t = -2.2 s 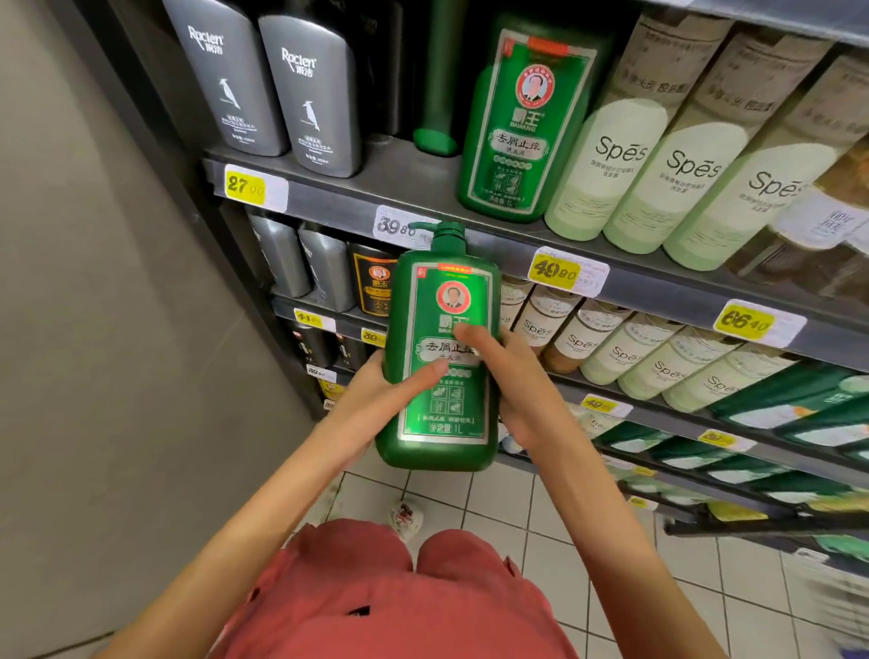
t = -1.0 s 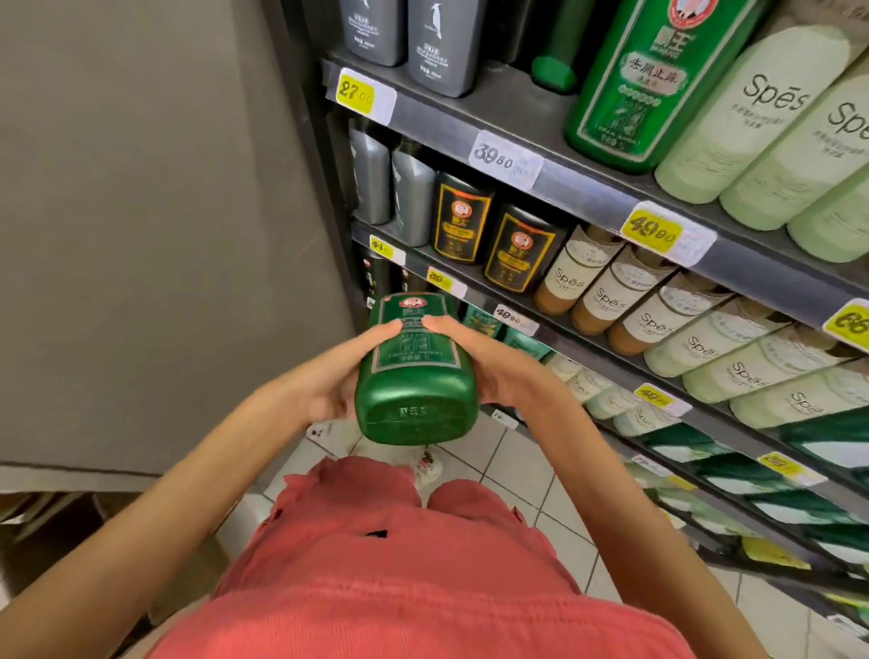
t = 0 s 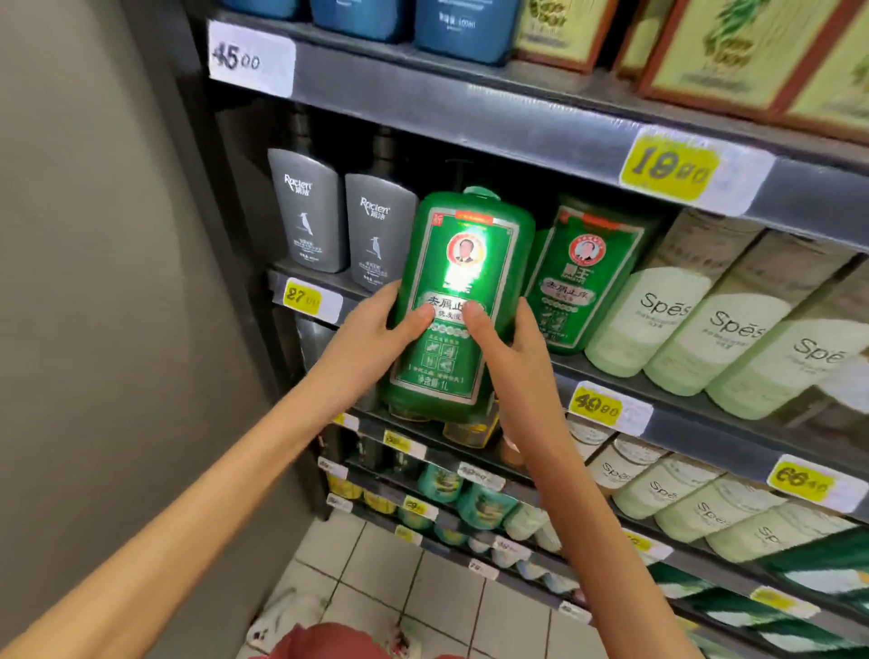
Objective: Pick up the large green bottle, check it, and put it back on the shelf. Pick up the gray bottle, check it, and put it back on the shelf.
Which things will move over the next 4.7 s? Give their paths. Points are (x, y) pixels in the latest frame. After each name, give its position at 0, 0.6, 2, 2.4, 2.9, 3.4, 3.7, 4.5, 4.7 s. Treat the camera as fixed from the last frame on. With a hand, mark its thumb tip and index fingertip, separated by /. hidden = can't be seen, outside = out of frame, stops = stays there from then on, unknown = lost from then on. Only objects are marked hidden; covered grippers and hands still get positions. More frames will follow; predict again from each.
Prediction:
large green pump bottle: (455, 302) (451, 242) (463, 244) stops
gray Raclen pump bottle: (379, 228) (379, 228) (379, 228) (379, 228) (379, 228) (379, 228) (380, 230) (391, 245) (398, 290)
left hand: (429, 306)/(433, 289) (428, 272)/(423, 215) (448, 299)/(416, 277) (429, 296)/(413, 270) (390, 330)/(393, 311) (290, 303)/(299, 284) (268, 267)/(277, 246) (315, 252)/(326, 234) (333, 276)/(344, 253)
right hand: (464, 300)/(478, 278) (459, 258)/(520, 228) (466, 321)/(500, 289) (472, 330)/(496, 299) (440, 332)/(448, 305) (373, 213)/(409, 171) (368, 193)/(395, 175) (335, 226)/(377, 187) (341, 241)/(379, 211)

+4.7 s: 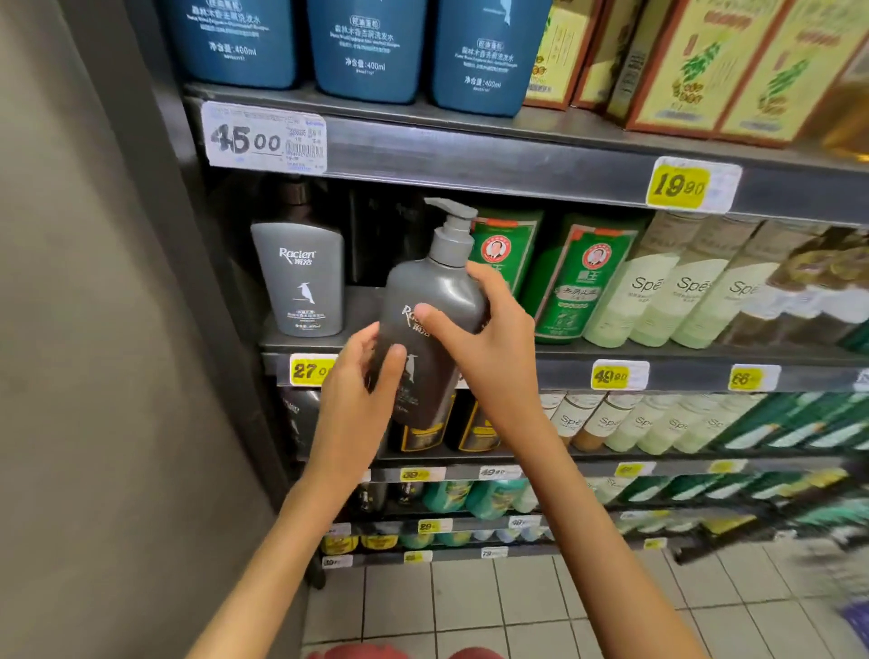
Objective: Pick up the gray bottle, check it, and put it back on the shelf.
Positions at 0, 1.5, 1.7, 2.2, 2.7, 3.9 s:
gray Raclen pump bottle: (426, 333) (524, 438) (526, 441) (493, 420) (498, 451) (392, 281)
left hand: (402, 343)/(389, 316) (534, 511)/(558, 478) (519, 491)/(551, 480) (475, 473)/(481, 411) (514, 473)/(502, 452) (379, 320)/(360, 272)
right hand: (415, 308)/(445, 269) (586, 391)/(533, 398) (544, 401)/(523, 405) (507, 458)/(514, 390) (513, 415)/(498, 443) (408, 315)/(427, 278)

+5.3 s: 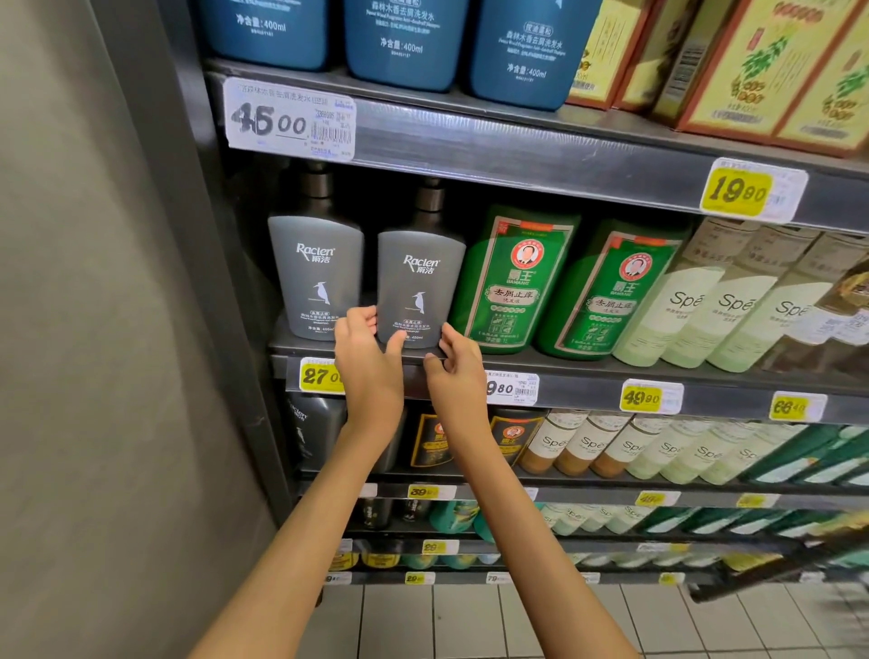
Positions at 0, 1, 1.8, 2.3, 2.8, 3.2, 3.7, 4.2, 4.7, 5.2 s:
gray Raclen pump bottle: (316, 274) (311, 273) (427, 427) (509, 457) (555, 501) (506, 475) (473, 466) (464, 463) (476, 532) (368, 406)
left hand: (398, 329)/(373, 306) (284, 373)/(288, 350) (413, 457)/(392, 410) (521, 547)/(471, 425) (540, 534)/(539, 485) (536, 567)/(503, 496) (478, 500)/(470, 459) (445, 505)/(450, 437) (473, 498)/(489, 510) (361, 451)/(358, 409)
right hand: (430, 356)/(443, 325) (307, 238)/(336, 214) (438, 377)/(458, 358) (525, 413)/(538, 405) (578, 428)/(564, 425) (583, 409)/(545, 414) (487, 460)/(493, 434) (477, 512)/(493, 437) (481, 469)/(477, 501) (377, 454)/(386, 403)

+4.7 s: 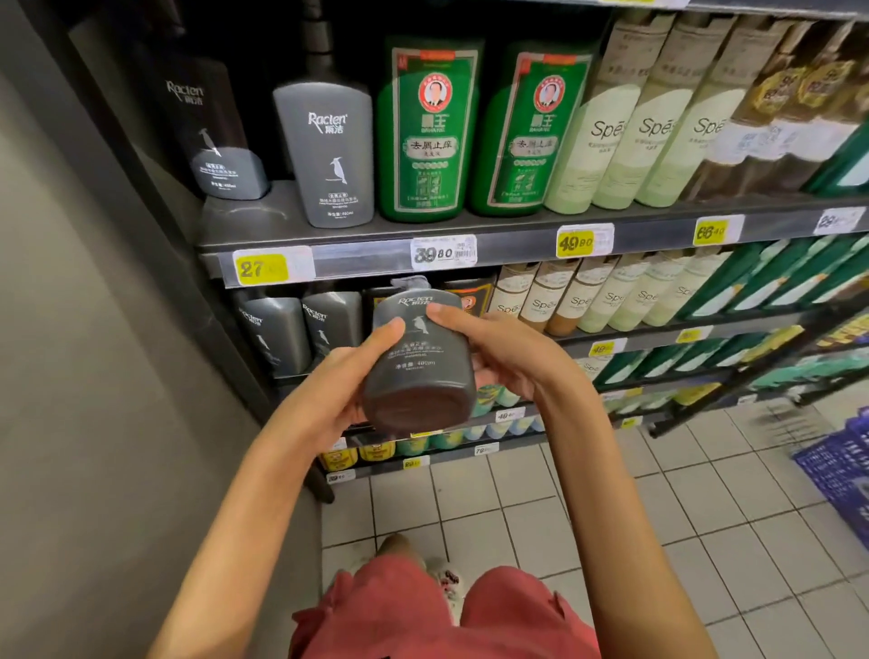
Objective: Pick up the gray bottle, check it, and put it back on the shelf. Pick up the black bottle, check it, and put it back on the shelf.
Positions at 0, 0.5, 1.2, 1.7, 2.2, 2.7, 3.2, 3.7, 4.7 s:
gray Raclen pump bottle: (418, 360) (294, 266) (216, 148) (228, 151) stops
large black pump bottle with gold label: (468, 295) (468, 295) (468, 295) (468, 295) (468, 295) (468, 295) (468, 295) (468, 295) (464, 312)
left hand: (408, 328)/(434, 349) (304, 318)/(291, 277) (222, 199)/(192, 146) (228, 192)/(177, 137) (230, 193)/(192, 167) (222, 221)/(185, 192) (360, 320)/(361, 295) (435, 322)/(429, 305) (441, 356)/(435, 340)
right hand: (418, 312)/(421, 343) (317, 314)/(319, 270) (251, 192)/(269, 153) (270, 234)/(288, 185) (276, 244)/(285, 185) (299, 242)/(289, 210) (433, 315)/(423, 305) (482, 306)/(483, 282) (464, 303)/(477, 276)

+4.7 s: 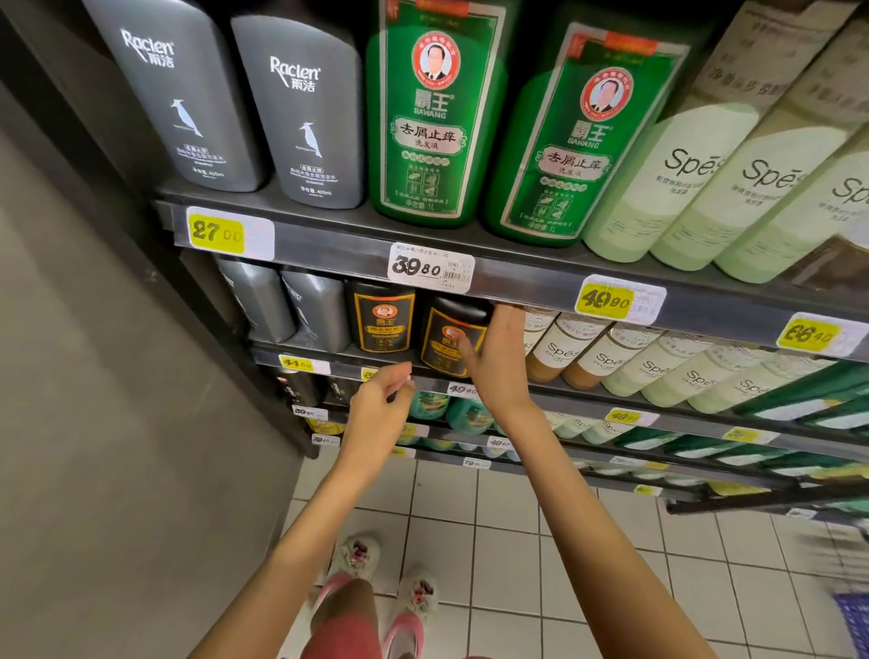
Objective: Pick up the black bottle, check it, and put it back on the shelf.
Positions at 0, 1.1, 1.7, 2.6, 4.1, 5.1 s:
large black pump bottle with gold label: (452, 337) (475, 497) (496, 496) (508, 488) (482, 516) (482, 593)
left hand: (406, 381)/(410, 359) (487, 558)/(461, 476) (555, 596)/(468, 444) (552, 596)/(464, 444) (466, 612)/(467, 514) (472, 590)/(491, 583)
right hand: (455, 327)/(482, 299) (495, 419)/(518, 371) (494, 444)/(498, 396) (525, 431)/(544, 416) (493, 586)/(494, 492) (491, 565)/(460, 543)

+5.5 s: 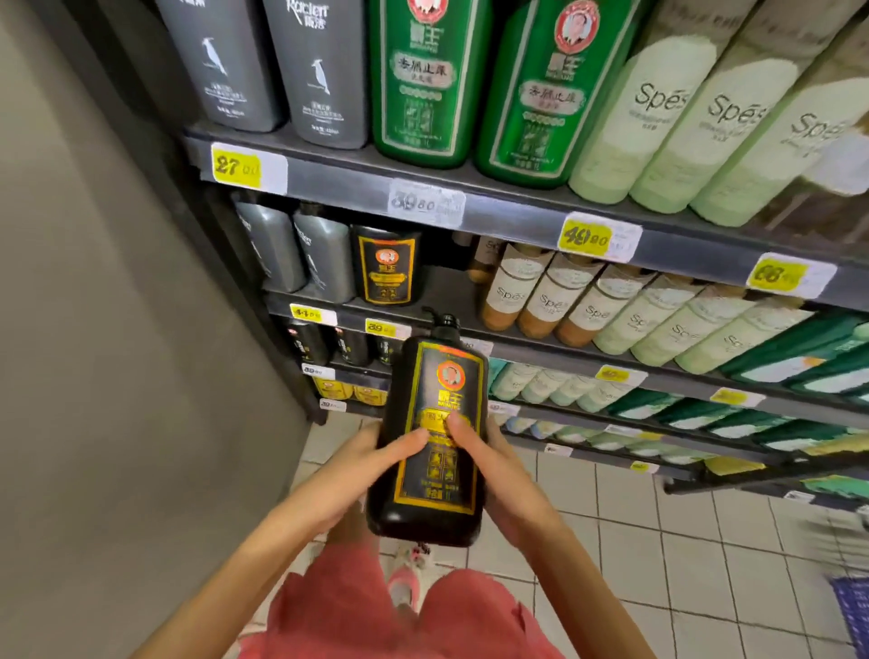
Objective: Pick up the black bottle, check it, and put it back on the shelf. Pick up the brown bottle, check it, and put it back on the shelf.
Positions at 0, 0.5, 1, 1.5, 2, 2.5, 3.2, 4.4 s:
large black pump bottle with gold label: (434, 435) (449, 317) (452, 291) (453, 292) (453, 294) (453, 286) (457, 276) (457, 276)
brown Spes pump bottle: (512, 285) (512, 285) (512, 285) (512, 285) (512, 285) (512, 285) (506, 286) (502, 403)
left hand: (429, 437)/(440, 419) (432, 330)/(432, 307) (430, 301)/(426, 263) (433, 297)/(427, 270) (436, 299)/(422, 288) (440, 292)/(419, 286) (429, 321)/(432, 312) (514, 463)/(497, 414)
right hand: (445, 422)/(442, 398) (449, 315)/(468, 288) (450, 289)/(482, 265) (457, 293)/(491, 264) (454, 297)/(489, 285) (460, 298)/(477, 301) (502, 264)/(528, 247) (526, 364)/(518, 357)

